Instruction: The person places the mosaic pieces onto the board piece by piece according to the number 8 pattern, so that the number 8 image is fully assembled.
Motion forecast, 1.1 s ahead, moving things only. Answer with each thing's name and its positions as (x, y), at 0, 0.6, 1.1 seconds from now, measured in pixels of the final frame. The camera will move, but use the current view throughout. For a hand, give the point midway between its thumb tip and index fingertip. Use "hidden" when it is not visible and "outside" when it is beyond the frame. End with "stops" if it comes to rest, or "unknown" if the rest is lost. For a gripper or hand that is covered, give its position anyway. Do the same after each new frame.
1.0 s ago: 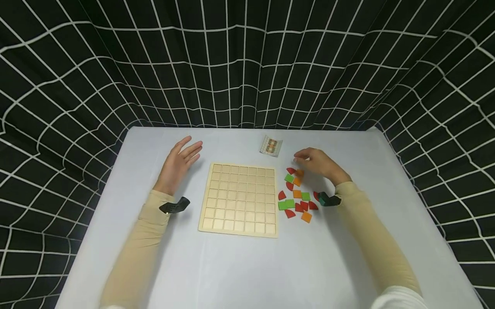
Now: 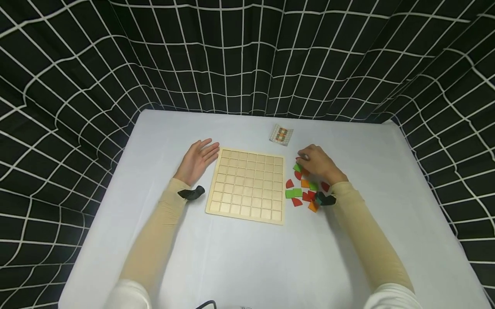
left hand: (210, 140) (215, 143) (176, 168)

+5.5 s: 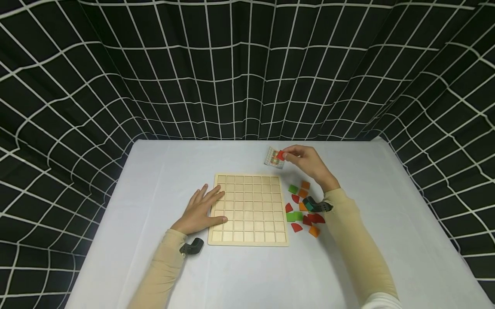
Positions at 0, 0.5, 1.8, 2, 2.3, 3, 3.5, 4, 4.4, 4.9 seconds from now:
red quarter-circle mosaic piece: (281, 155) (275, 156) (259, 176) (258, 178) stops
right hand: (288, 154) (281, 154) (265, 171) (264, 174) (262, 176) (262, 177) (264, 171) (279, 165) (299, 159) (307, 167)

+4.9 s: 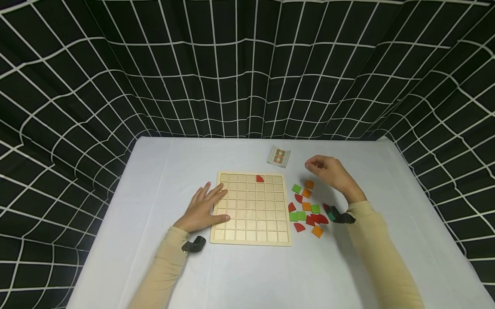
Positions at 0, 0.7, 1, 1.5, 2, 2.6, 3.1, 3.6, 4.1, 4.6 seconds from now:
orange square mosaic piece: (309, 185) (309, 185) (309, 185) (309, 184) (304, 180) (289, 164) (274, 165) (263, 165) (257, 166) (252, 172)
right hand: (311, 166) (313, 175) (313, 180) (313, 184) (311, 178) (296, 162) (282, 162) (269, 162) (263, 164) (258, 169)

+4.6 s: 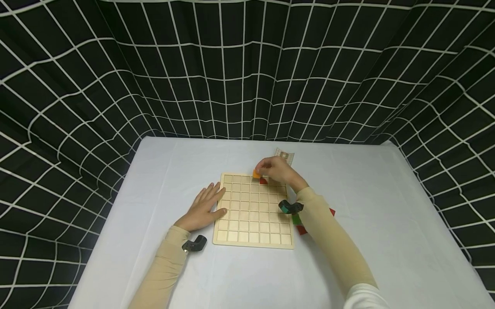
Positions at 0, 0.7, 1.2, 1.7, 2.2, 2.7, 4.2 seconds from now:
right hand: (261, 171) (259, 176) (259, 177) (259, 176) (269, 167) (291, 166) (308, 190)

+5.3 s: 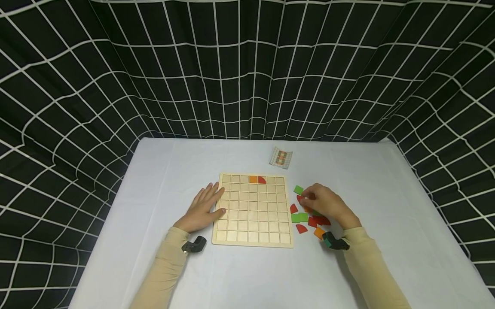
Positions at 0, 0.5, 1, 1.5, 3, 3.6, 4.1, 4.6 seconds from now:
red quarter-circle mosaic piece: (300, 199) (299, 199) (297, 200) (296, 188) (263, 166) (250, 168) (245, 173) (244, 178)
right hand: (306, 199) (305, 201) (302, 202) (298, 189) (271, 166) (258, 165) (252, 169) (251, 173)

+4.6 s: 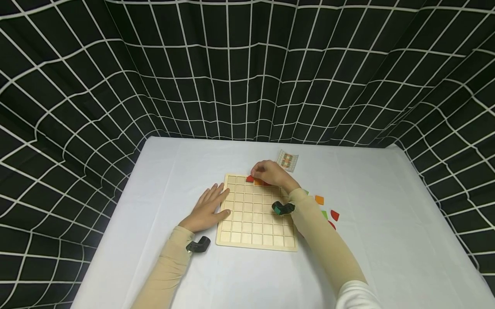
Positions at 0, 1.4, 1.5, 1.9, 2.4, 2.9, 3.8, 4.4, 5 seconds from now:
green square mosaic piece: (304, 193) (304, 193) (304, 193) (304, 193) (304, 193) (304, 193) (304, 193) (299, 185) (282, 176)
right hand: (257, 175) (263, 168) (266, 166) (279, 162) (298, 166) (308, 177) (308, 193) (304, 186) (285, 178)

